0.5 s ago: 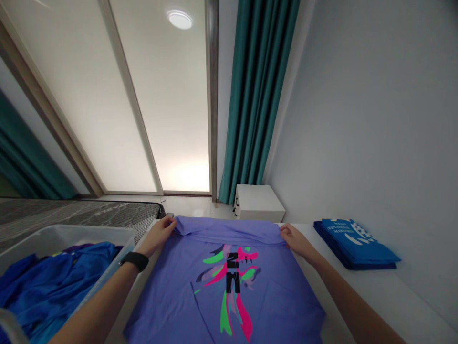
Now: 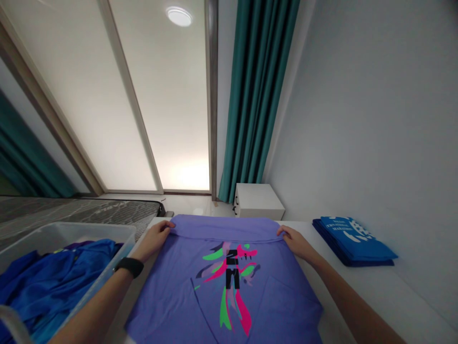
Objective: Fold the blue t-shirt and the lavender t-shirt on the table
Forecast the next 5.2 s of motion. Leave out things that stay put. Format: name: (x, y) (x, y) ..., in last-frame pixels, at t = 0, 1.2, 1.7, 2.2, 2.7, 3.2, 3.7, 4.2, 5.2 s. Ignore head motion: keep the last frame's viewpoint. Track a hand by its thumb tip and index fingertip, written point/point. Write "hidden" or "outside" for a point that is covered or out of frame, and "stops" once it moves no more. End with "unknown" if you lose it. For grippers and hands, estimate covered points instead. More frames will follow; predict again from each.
lavender t-shirt: (229, 283) (228, 267) (228, 273) (230, 300) (229, 297) (229, 295) (228, 293) (228, 292) (230, 289)
left hand: (170, 229)/(174, 227) (180, 194)/(181, 195) (179, 200)/(178, 201) (164, 228)/(168, 228) (166, 242)/(167, 242) (164, 245)/(166, 242) (165, 246)/(167, 242) (165, 246)/(168, 243) (167, 249)/(170, 247)
right hand: (285, 237)/(278, 235) (275, 195)/(274, 197) (277, 201)/(276, 203) (292, 229)/(287, 229) (290, 248)/(286, 242) stops

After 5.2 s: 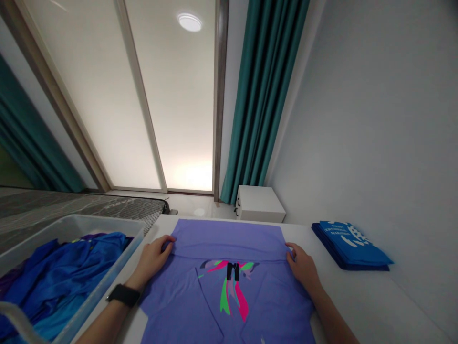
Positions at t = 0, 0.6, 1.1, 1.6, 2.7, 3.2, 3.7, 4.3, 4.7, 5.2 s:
lavender t-shirt: (229, 285) (228, 282) (226, 282) (225, 279) (229, 277) (229, 278) (229, 280) (229, 280) (229, 278) (228, 272)
left hand: (172, 244)/(174, 243) (171, 242)/(174, 241) (166, 238)/(172, 240) (170, 231)/(174, 228) (178, 220)/(180, 220) (175, 218)/(178, 218) (193, 232)/(192, 220) (217, 229)/(218, 220) (248, 222)/(252, 225) (279, 228)/(287, 234)
right hand: (288, 252)/(285, 245) (281, 248)/(277, 241) (173, 255)/(175, 246) (194, 222)/(193, 223) (193, 236)/(193, 225) (200, 237)/(205, 223) (202, 238)/(207, 223) (247, 241)/(245, 229) (297, 246)/(290, 248) (292, 247)/(290, 252)

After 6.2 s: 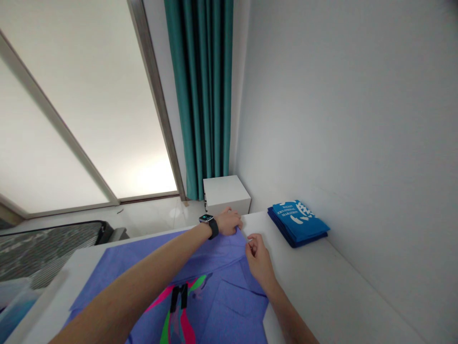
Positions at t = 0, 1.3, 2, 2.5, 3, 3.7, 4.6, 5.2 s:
lavender t-shirt: (179, 296) (178, 299) (184, 298) (185, 306) stops
left hand: (234, 229)/(238, 233) (224, 225)/(224, 224) (224, 225)/(224, 224) (222, 224)/(224, 222) (183, 247)/(189, 232) (137, 261)/(139, 244) (146, 295)/(148, 291) (137, 283)/(144, 281)
right hand: (247, 244)/(247, 240) (251, 234)/(247, 234) (237, 219)/(238, 221) (229, 232)/(226, 221) (227, 237)/(228, 223) (228, 236)/(230, 222) (204, 270)/(201, 269) (210, 263)/(208, 267)

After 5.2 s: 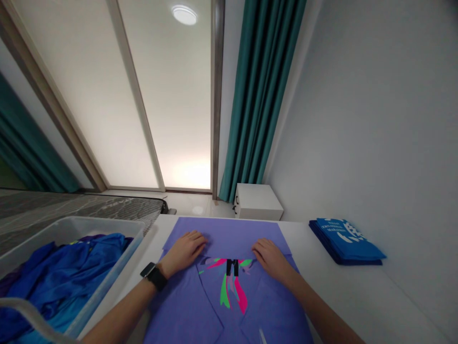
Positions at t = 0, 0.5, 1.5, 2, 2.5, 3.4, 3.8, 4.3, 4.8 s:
lavender t-shirt: (230, 281) (230, 281) (229, 276) (229, 275) (229, 279) (231, 340) (228, 327) (229, 292) (231, 288)
left hand: (205, 245)/(207, 246) (183, 220)/(187, 219) (183, 220)/(184, 221) (184, 221)/(184, 221) (184, 216)/(179, 219) (146, 293)/(150, 299) (160, 293)/(166, 291) (177, 249)/(180, 248) (172, 245)/(177, 242)
right hand: (255, 250)/(252, 253) (272, 223)/(267, 219) (271, 223)/(269, 224) (273, 226)/(272, 226) (275, 223)/(275, 222) (310, 289)/(304, 297) (292, 291)/(285, 289) (277, 246)/(272, 247) (285, 247)/(279, 243)

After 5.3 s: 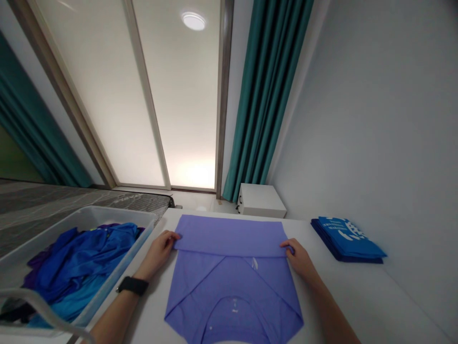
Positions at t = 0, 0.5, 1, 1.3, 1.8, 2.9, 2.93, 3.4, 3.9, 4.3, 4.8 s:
lavender t-shirt: (233, 279) (233, 278) (233, 279) (233, 278) (229, 274) (233, 270) (233, 270) (233, 270) (232, 268) (233, 270) (231, 271)
left hand: (176, 238)/(180, 240) (175, 236)/(179, 236) (176, 235)/(177, 233) (173, 232)/(174, 232) (166, 232)/(170, 229) (181, 216)/(182, 220) (181, 216)/(182, 220) (182, 217)/(183, 219) (182, 214)/(182, 214) (182, 217)/(184, 217) (204, 226)/(207, 217)
right hand: (288, 251)/(281, 247) (297, 247)/(291, 241) (288, 244)/(283, 237) (231, 250)/(225, 251) (177, 240)/(176, 238) (183, 243)/(181, 243) (182, 244)/(181, 243) (179, 249)/(179, 250) (178, 252)/(178, 253) (192, 238)/(189, 231) (235, 233)/(233, 222)

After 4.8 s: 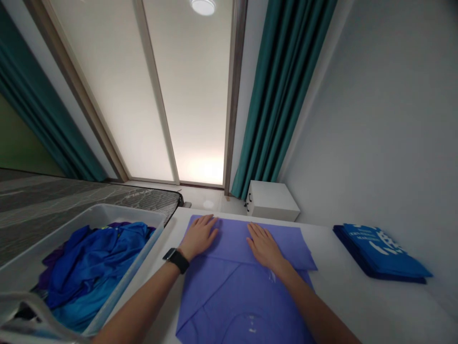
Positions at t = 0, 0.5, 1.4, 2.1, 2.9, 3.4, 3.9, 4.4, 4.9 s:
left hand: (216, 229)/(219, 219) (225, 258)/(228, 240) (223, 255)/(226, 238) (242, 242)/(243, 227) (205, 227)/(203, 216) (201, 227)/(200, 215) (211, 246)/(211, 230) (211, 247)/(211, 231) (214, 251)/(216, 235)
right hand: (249, 238)/(247, 226) (305, 237)/(303, 231) (311, 255)/(305, 243) (251, 238)/(250, 224) (281, 237)/(281, 226) (295, 233)/(291, 224) (309, 253)/(305, 244) (310, 254)/(303, 244) (310, 249)/(305, 242)

